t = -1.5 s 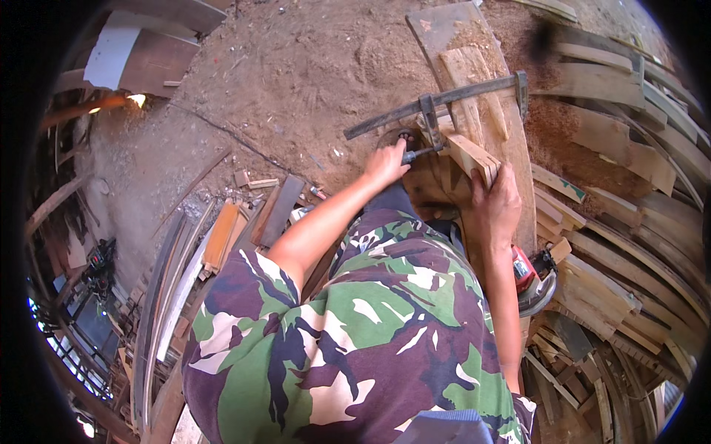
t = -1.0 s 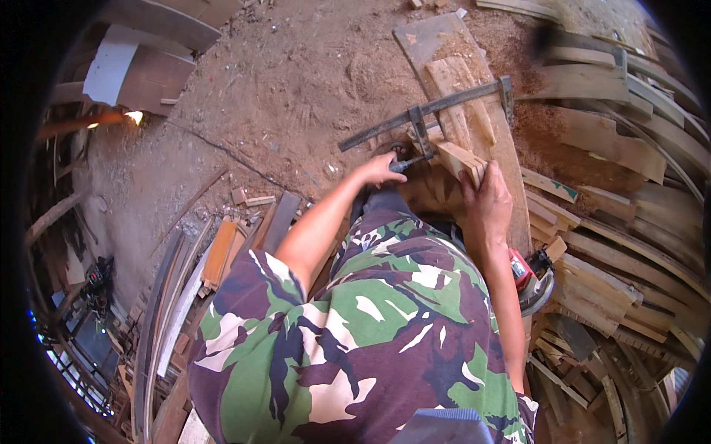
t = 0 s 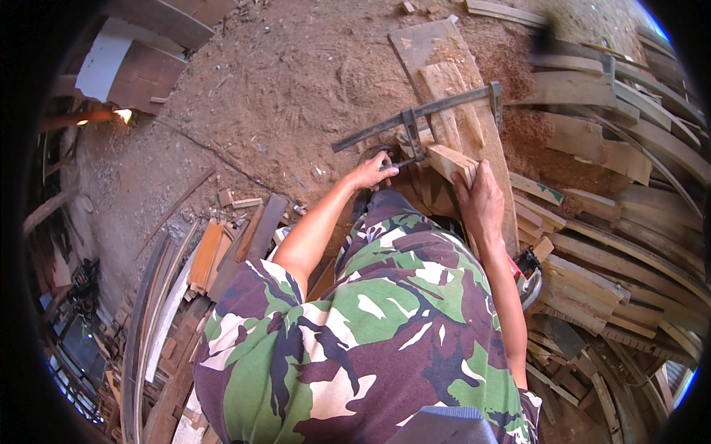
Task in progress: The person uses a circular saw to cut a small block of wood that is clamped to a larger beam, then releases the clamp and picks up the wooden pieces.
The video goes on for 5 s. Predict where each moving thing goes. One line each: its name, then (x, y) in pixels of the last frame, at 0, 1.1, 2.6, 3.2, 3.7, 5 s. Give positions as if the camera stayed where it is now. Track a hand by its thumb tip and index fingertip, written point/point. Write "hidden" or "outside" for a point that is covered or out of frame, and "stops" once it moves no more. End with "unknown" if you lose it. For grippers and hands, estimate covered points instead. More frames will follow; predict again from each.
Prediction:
curved light wooden plank: (452, 165) (508, 208) (504, 161) (461, 166) (455, 169) (458, 172)
left hand: (396, 174)/(390, 169) (393, 174)/(385, 169) (384, 161)/(381, 164) (382, 170)/(378, 170) (385, 175)/(380, 161) (385, 180)/(377, 184)
right hand: (457, 176)/(478, 166) (547, 242)/(559, 240) (487, 171)/(511, 160) (440, 172)/(452, 167) (438, 170)/(446, 164) (439, 177)/(452, 168)

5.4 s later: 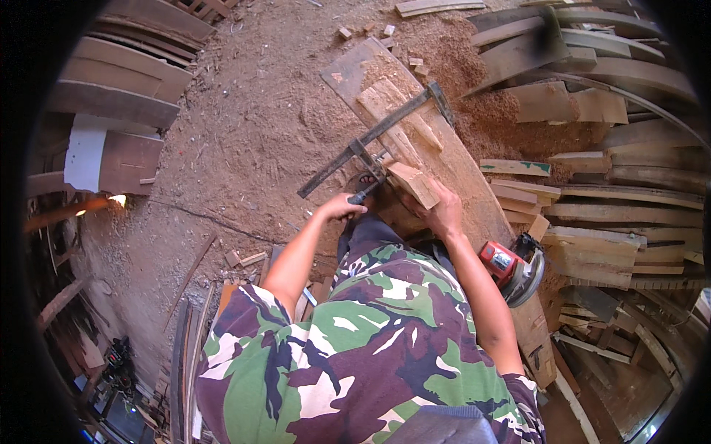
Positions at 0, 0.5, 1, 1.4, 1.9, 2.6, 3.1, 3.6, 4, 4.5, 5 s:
metal bar clamp: (357, 147) (357, 148) (357, 146) (346, 143) (343, 141) (344, 135) (356, 143) stops
red circular saw with wooden guide block: (511, 268) (511, 268) (511, 268) (517, 267) (515, 268) (514, 270) (488, 295) (464, 309) (458, 288) (460, 275) (462, 260)
left hand: (362, 206)/(360, 205) (362, 202)/(352, 197) (360, 209)/(363, 208) (351, 200)/(348, 194) (358, 204)/(359, 196) (347, 191)/(346, 184) (384, 214)/(366, 186) (387, 233)/(371, 195) (381, 229)/(363, 193) (370, 224)/(353, 190) (374, 210)/(351, 179)
right hand: (409, 197)/(419, 179) (410, 201)/(424, 184) (436, 216)/(445, 202) (490, 279)/(506, 275) (499, 282)/(512, 281) (503, 273)/(509, 269) (476, 317)/(484, 306) (452, 321)/(459, 299) (442, 322)/(452, 298) (435, 318)/(442, 294) (427, 323)/(433, 298)

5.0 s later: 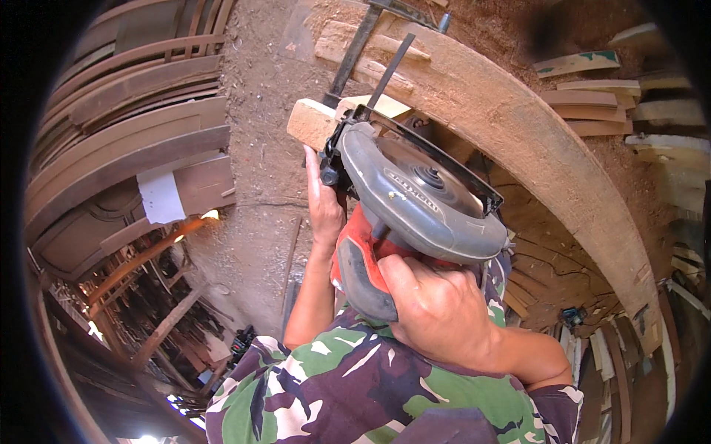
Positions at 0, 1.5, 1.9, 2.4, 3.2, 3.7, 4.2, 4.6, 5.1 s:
red circular saw with wooden guide block: (400, 205) (384, 194) (380, 192) (371, 189) (361, 184) (358, 183) (366, 185) (384, 197) (384, 196)
left hand: (329, 164)/(314, 139) (318, 165)/(299, 138) (314, 162)/(297, 136) (307, 159)/(294, 137) (298, 153)/(289, 131) (299, 154)/(289, 131) (304, 160)/(291, 133) (313, 166)/(298, 136) (316, 165)/(299, 136)
right hand: (402, 299)/(391, 265) (383, 275)/(378, 262) (388, 282)/(381, 266) (382, 282)/(376, 264) (375, 276)/(355, 247) (370, 272)/(354, 248) (365, 264)/(364, 258) (385, 281)/(378, 262) (390, 288)/(374, 253)

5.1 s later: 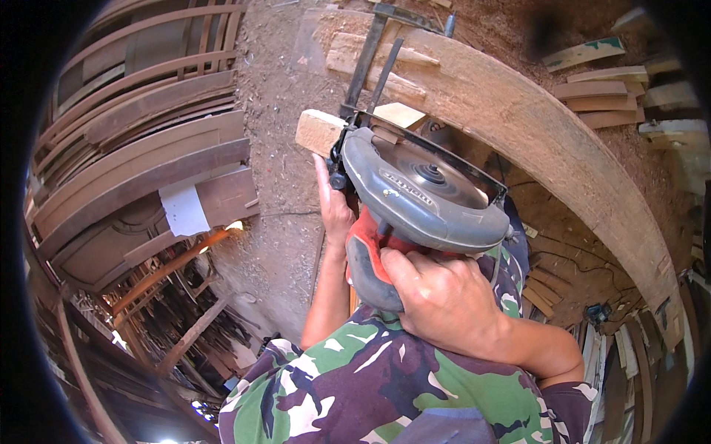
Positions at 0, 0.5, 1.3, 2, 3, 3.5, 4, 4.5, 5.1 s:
red circular saw with wooden guide block: (401, 203) (388, 194) (384, 194) (433, 233) (565, 203) (573, 227) (569, 226) (568, 227) (574, 214)
left hand: (336, 174)/(318, 147) (322, 167)/(309, 141) (325, 167)/(318, 141) (380, 193)/(344, 161) (543, 153)/(583, 124) (567, 211)/(612, 205) (567, 198)/(581, 183) (565, 204)/(574, 188) (577, 205)/(583, 190)
right hand: (411, 290)/(395, 257) (398, 278)/(382, 253) (394, 277)/(373, 246) (448, 296)/(447, 267) (591, 247)/(594, 235) (624, 222)/(624, 220) (622, 222)/(619, 216) (619, 227)/(617, 216) (625, 217)/(623, 204)

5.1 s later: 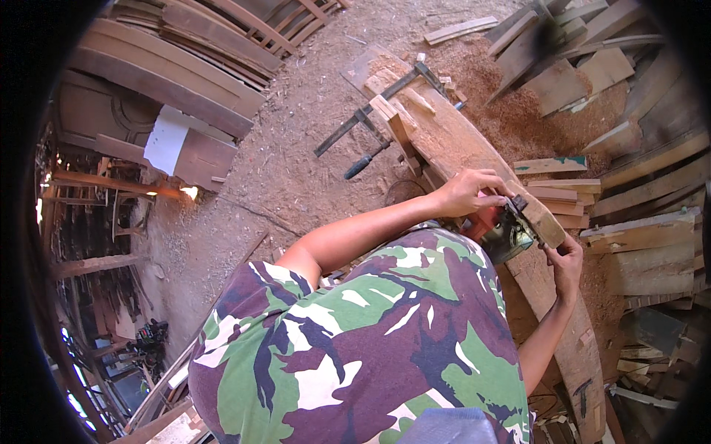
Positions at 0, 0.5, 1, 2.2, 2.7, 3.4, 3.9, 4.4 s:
left hand: (502, 202)/(508, 195) (501, 201)/(506, 193) (501, 199)/(505, 191) (501, 196)/(504, 191) (499, 194)/(504, 190) (495, 192)/(499, 187) (492, 192)/(496, 188) (486, 191)/(487, 187)

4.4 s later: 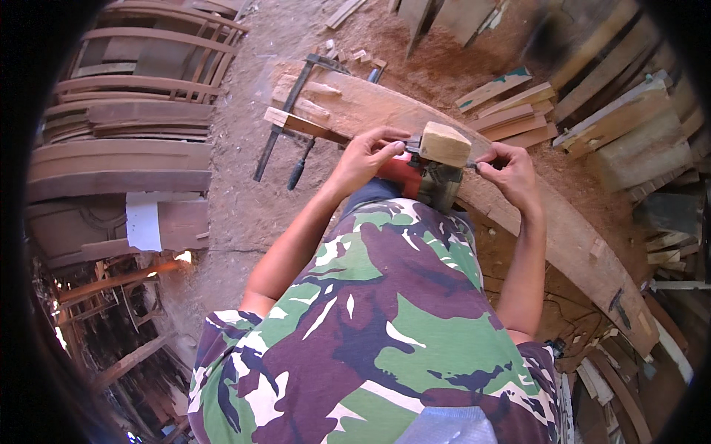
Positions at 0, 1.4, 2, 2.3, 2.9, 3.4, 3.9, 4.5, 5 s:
left hand: (401, 145)/(404, 140) (410, 159)/(413, 160) (402, 146)/(399, 145) stops

